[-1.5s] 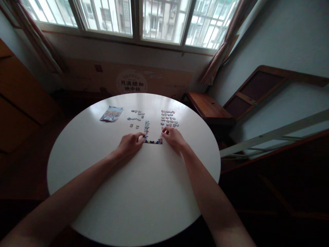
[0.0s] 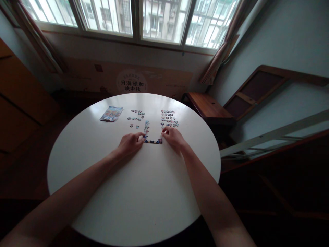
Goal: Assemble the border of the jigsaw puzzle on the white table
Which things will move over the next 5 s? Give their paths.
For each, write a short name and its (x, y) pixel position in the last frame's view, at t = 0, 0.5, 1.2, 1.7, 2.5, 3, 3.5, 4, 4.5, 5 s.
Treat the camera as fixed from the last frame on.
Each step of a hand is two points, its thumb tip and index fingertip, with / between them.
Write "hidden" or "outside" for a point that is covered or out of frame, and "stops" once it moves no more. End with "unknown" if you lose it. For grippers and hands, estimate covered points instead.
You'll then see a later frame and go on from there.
small jigsaw piece: (136, 111) (136, 111) (136, 111) (136, 111) (137, 110) (144, 109) (153, 131) (159, 133) (159, 137) (159, 138)
left hand: (143, 139)/(144, 135) (143, 138)/(144, 136) (135, 120)/(136, 118) (135, 112)/(136, 107) (137, 113)/(135, 111) (144, 111)/(143, 110) (156, 132)/(154, 127) (155, 145)/(158, 142) (158, 149)/(162, 143) (158, 149)/(162, 143)
right hand: (163, 134)/(163, 134) (163, 134)/(162, 133) (163, 134)/(162, 133) (162, 134)/(162, 134) (162, 134)/(161, 134) (161, 129)/(160, 129) (154, 132)/(152, 131) (161, 133)/(159, 133) (162, 137)/(159, 137) (161, 137)/(159, 137)

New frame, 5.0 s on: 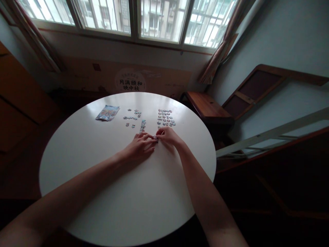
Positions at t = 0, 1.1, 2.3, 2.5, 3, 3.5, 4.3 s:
left hand: (154, 148)/(158, 142) (144, 135)/(144, 131) (144, 137)/(145, 134) (144, 137)/(145, 134) (144, 137)/(145, 134) (144, 137)/(145, 134) (144, 135)/(144, 132)

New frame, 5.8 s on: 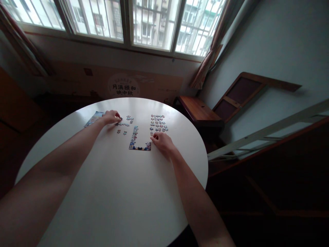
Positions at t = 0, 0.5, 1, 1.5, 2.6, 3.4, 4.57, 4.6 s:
small jigsaw piece: hidden (132, 128) (137, 141) (150, 134) (150, 136) (149, 140) stops
right hand: (151, 138)/(153, 140) (147, 136)/(147, 135) (137, 143)/(137, 142) (150, 135)/(151, 134) (152, 137)/(151, 136) (151, 140)/(149, 140) (152, 137)/(153, 138) (153, 136)/(153, 138)

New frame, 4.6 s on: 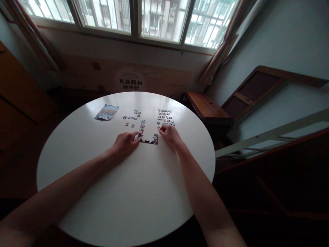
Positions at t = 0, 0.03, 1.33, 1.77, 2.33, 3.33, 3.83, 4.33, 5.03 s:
left hand: (140, 138)/(141, 134) (140, 138)/(141, 134) (141, 138)/(141, 134) (140, 138)/(141, 133) (141, 138)/(141, 133) (141, 138)/(141, 133) (130, 128)/(129, 122) (128, 129)/(127, 126) (128, 128)/(125, 128)

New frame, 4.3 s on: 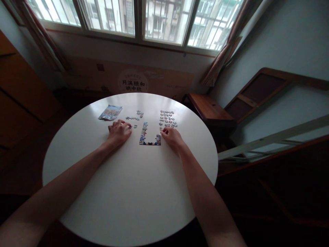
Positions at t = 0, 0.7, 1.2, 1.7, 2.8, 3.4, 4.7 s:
small jigsaw piece: (130, 126) (129, 127) (131, 127) (145, 135) (159, 131) (158, 133) (159, 135)
left hand: (131, 129)/(130, 126) (131, 128)/(128, 128) (134, 128)/(132, 128) (145, 135)/(143, 134) (145, 141)/(145, 131) (144, 141)/(145, 132) (145, 142)/(145, 135)
right hand: (161, 133)/(162, 134) (162, 132)/(162, 135) (160, 131)/(160, 132) (147, 136)/(145, 136) (162, 132)/(160, 131) (160, 133)/(158, 132) (160, 134)/(158, 134)

